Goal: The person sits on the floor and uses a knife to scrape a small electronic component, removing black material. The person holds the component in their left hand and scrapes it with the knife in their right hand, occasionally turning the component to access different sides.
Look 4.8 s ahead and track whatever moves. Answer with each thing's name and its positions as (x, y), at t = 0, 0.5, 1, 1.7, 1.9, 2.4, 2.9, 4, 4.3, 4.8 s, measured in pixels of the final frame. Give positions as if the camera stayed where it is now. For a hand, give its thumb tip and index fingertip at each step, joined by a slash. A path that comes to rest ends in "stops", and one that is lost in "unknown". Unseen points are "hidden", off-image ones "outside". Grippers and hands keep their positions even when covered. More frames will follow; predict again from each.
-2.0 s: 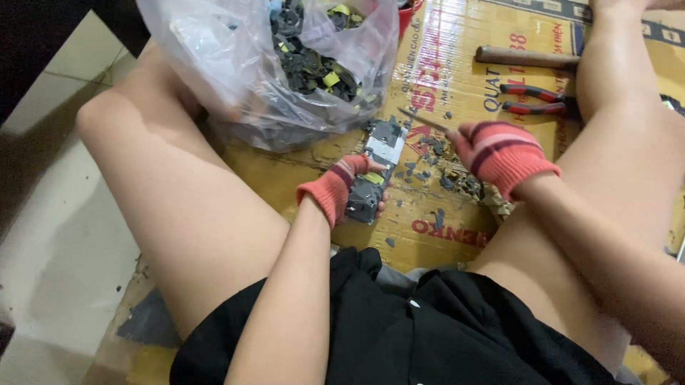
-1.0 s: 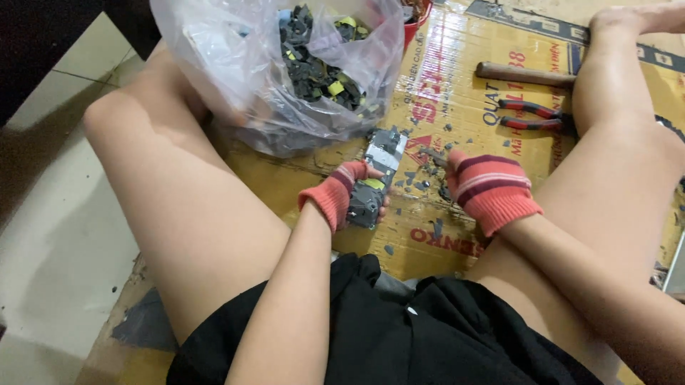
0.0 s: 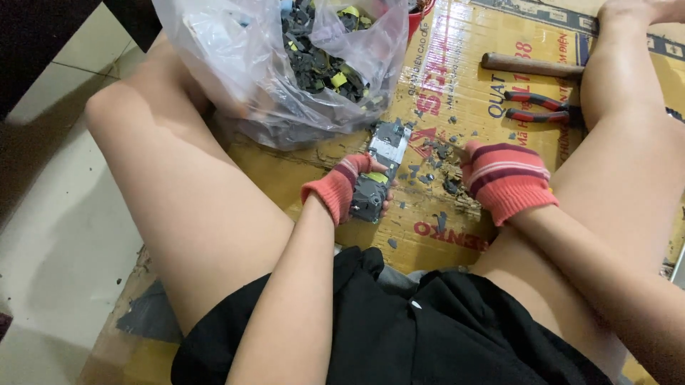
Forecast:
knife with yellow handle: (452, 148) (446, 156) (446, 151) (445, 153) (441, 134) (404, 148) (400, 157) (395, 160) (395, 164) (401, 164)
right hand: (465, 163)/(470, 171) (459, 166)/(463, 172) (454, 162)/(465, 171) (447, 163)/(454, 171) (450, 146)/(452, 144) (407, 158)/(415, 159) (409, 170)/(410, 178) (412, 174)/(409, 173) (413, 175)/(408, 181) (421, 179)/(414, 184)

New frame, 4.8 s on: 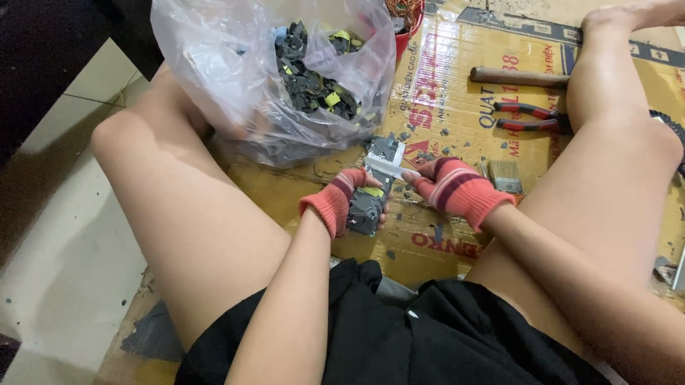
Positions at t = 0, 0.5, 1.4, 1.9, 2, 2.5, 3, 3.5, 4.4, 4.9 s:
knife with yellow handle: (397, 171) (410, 171) (405, 154) (404, 156) (398, 162) (396, 160) (394, 162) (396, 160) (404, 170) (401, 167)
right hand: (417, 185)/(411, 189) (427, 172)/(433, 182) (423, 170)/(425, 176) (421, 175)/(416, 173) (420, 174)/(415, 176) (409, 168)/(411, 176) (408, 171)/(416, 183) (410, 172)/(412, 182) (416, 184)/(423, 192) (413, 184)/(418, 190)

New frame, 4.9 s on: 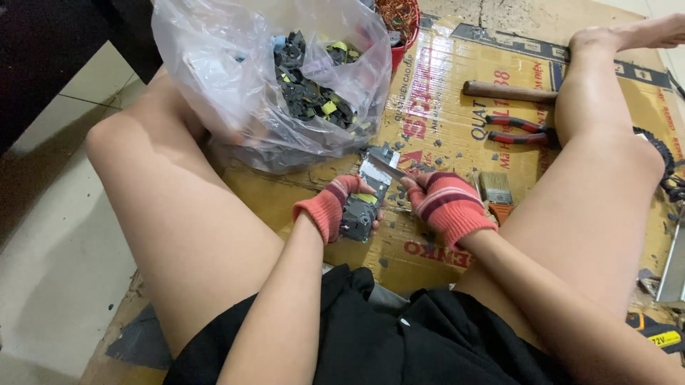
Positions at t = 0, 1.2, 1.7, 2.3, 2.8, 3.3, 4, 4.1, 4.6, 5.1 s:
knife with yellow handle: (397, 174) (394, 173) (394, 184) (403, 177) (401, 190) (400, 192) (404, 194) (406, 191) (408, 192) (429, 162)
left hand: (369, 189)/(374, 203) (375, 187)/(377, 209) (383, 189)/(379, 215) (368, 184)/(377, 201) (371, 186)/(378, 204) stops
right hand: (408, 191)/(413, 197) (406, 189)/(411, 195) (412, 194)/(409, 201) (413, 194)/(415, 204) (414, 201)/(416, 208) (412, 204)/(421, 214) (418, 207)/(421, 212) (422, 207)/(424, 209) (425, 207)/(425, 212) (434, 183)/(437, 188)

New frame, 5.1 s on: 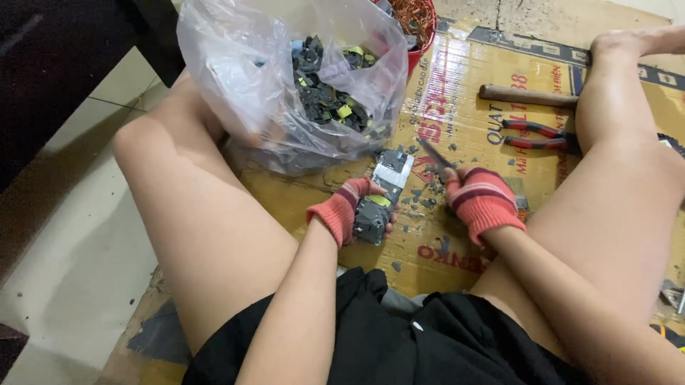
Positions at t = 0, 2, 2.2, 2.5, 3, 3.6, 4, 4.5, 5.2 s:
knife with yellow handle: (442, 163) (424, 164) (406, 177) (424, 151) (437, 156) (407, 185) (400, 185) (415, 171) (412, 178)
right hand: (447, 183)/(450, 188) (439, 180)/(442, 177) (407, 191)/(410, 198) (427, 173)/(432, 169) (439, 192)/(428, 165) (422, 199)/(420, 200) (418, 197)/(413, 195) (421, 184)/(423, 186) (428, 197)/(429, 194)

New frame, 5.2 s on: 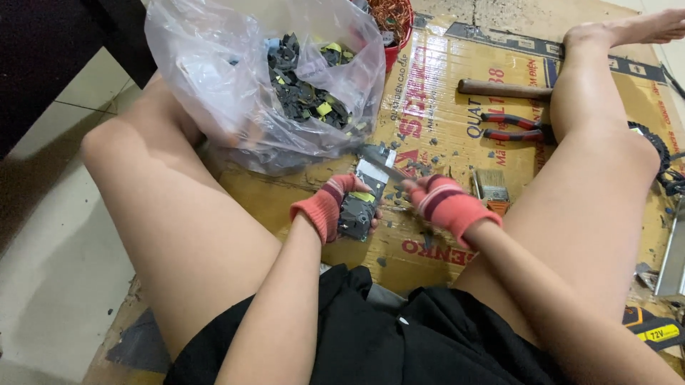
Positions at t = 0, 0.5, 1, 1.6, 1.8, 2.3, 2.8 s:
knife with yellow handle: (397, 176) (393, 162) (383, 189) (396, 183) (426, 158) (390, 185) (383, 183)
right hand: (413, 195)/(414, 192) (419, 196)/(410, 171) (409, 200)/(405, 206) (417, 206)/(417, 196) (426, 177)/(436, 176) (403, 195)/(409, 190) (394, 200)/(400, 195)

